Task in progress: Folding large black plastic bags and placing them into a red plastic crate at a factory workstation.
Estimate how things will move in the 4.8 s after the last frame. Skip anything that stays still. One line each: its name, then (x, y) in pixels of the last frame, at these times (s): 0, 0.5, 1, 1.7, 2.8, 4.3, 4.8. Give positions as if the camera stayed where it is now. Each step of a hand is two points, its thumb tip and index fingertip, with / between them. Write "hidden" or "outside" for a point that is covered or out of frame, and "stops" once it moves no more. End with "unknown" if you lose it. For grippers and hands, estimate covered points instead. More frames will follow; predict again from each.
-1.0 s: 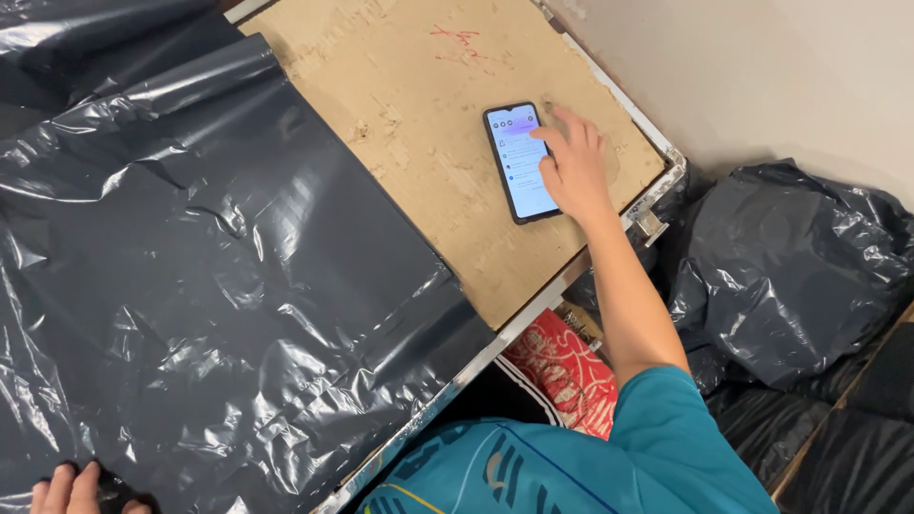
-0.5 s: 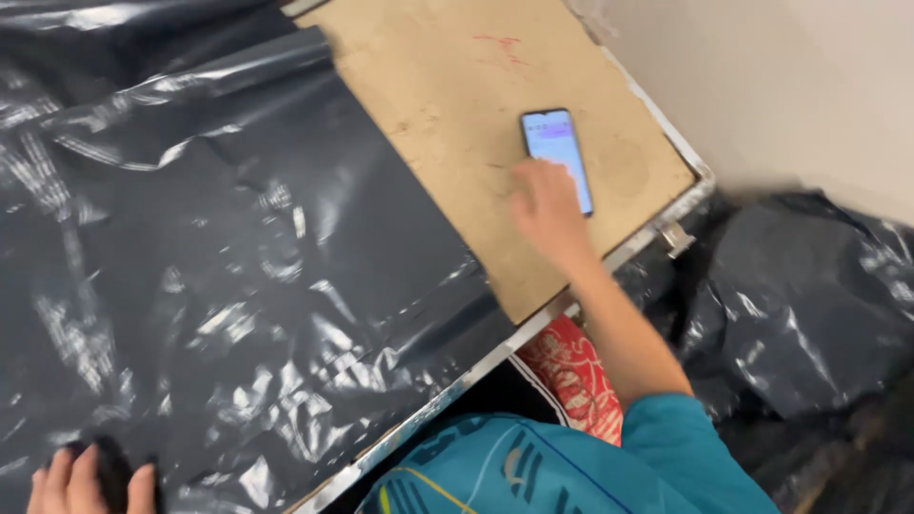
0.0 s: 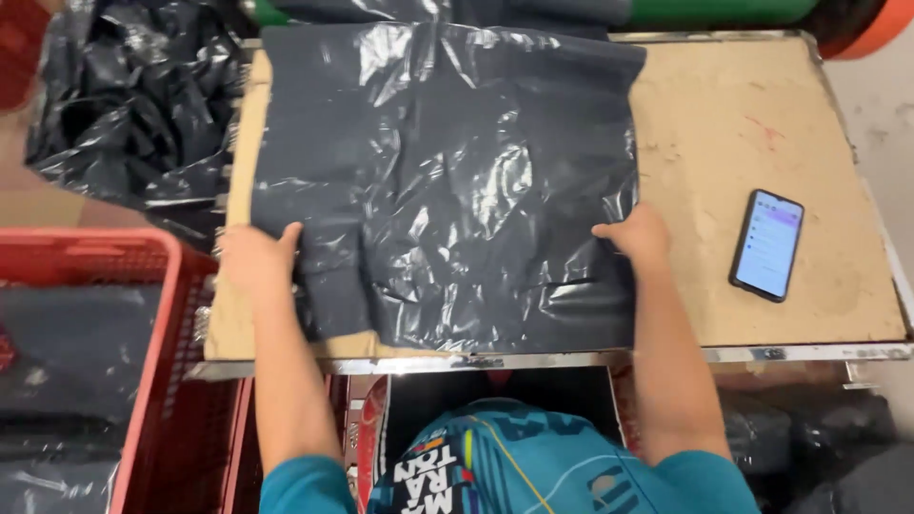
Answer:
large black plastic bag: (450, 193) (471, 246) (465, 407) (447, 114) (438, 182) (467, 209) (453, 251)
large black plastic bag: (450, 10) (450, 10) (450, 10) hidden (438, 32) hidden hidden
left hand: (296, 228)/(243, 234) (261, 248)/(263, 239) (57, 374)/(51, 350) (253, 235)/(246, 251) (416, 99)/(405, 83) (228, 138)/(236, 131) (337, 312)/(304, 292)
right hand: (596, 232)/(636, 218) (670, 241)/(676, 220) (861, 291)/(869, 246) (653, 208)/(659, 220) (583, 41)/(601, 36) (680, 106)/(682, 99) (599, 292)/(621, 257)

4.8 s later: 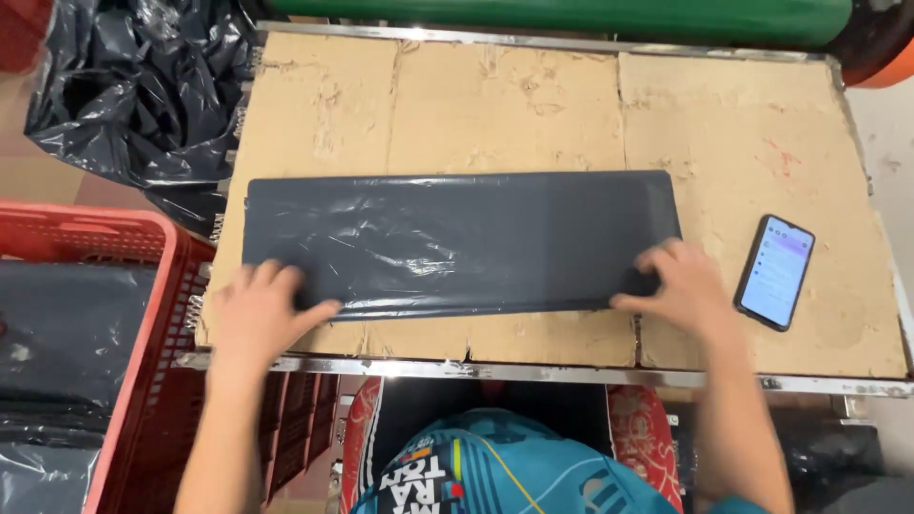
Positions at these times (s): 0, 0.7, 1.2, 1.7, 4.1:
large black plastic bag: (460, 244) (464, 255) (468, 314) (538, 256) outside
left hand: (339, 298)/(306, 276) (337, 337)/(316, 274) (444, 303)/(446, 311) (436, 265)/(425, 269) outside
right hand: (604, 296)/(630, 263) (548, 238)/(578, 196) (437, 389)/(429, 369) (574, 310)/(539, 306) (24, 466)/outside

